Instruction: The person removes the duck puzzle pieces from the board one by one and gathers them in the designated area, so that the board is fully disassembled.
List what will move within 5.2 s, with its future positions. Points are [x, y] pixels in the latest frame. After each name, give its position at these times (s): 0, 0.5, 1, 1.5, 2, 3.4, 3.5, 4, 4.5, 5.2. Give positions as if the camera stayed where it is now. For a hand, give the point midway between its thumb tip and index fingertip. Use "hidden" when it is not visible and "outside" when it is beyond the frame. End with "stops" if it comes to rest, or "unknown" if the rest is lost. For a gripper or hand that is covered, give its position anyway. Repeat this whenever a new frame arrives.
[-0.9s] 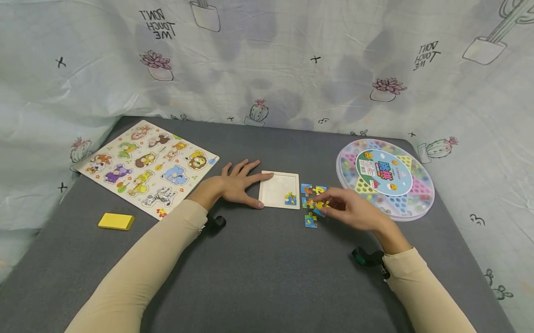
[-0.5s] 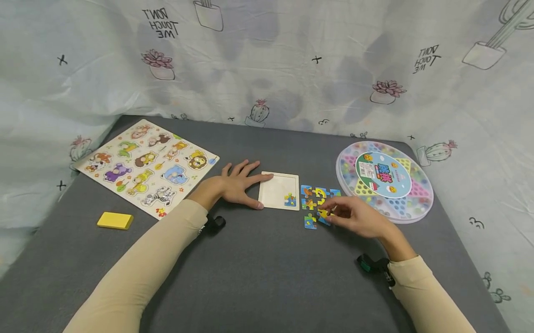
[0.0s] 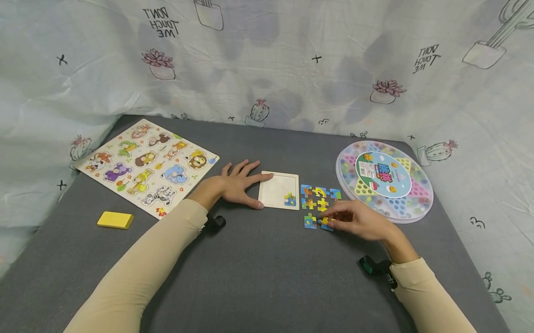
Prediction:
right hand: [324, 222] [321, 221] [320, 225] [320, 224] [310, 214] [283, 200] [283, 200] [284, 201] [289, 201] [288, 192]

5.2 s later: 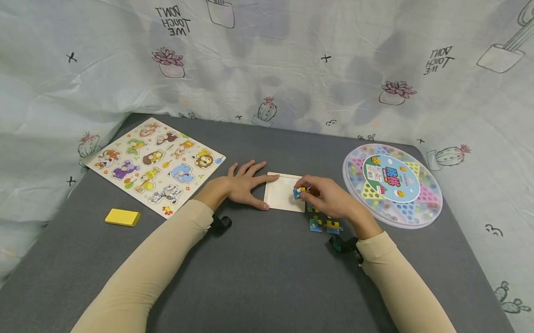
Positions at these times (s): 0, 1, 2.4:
blue, green and yellow jigsaw corner piece: [300, 192] [314, 196] [346, 217]
right hand: [295, 194] [309, 195] [347, 215]

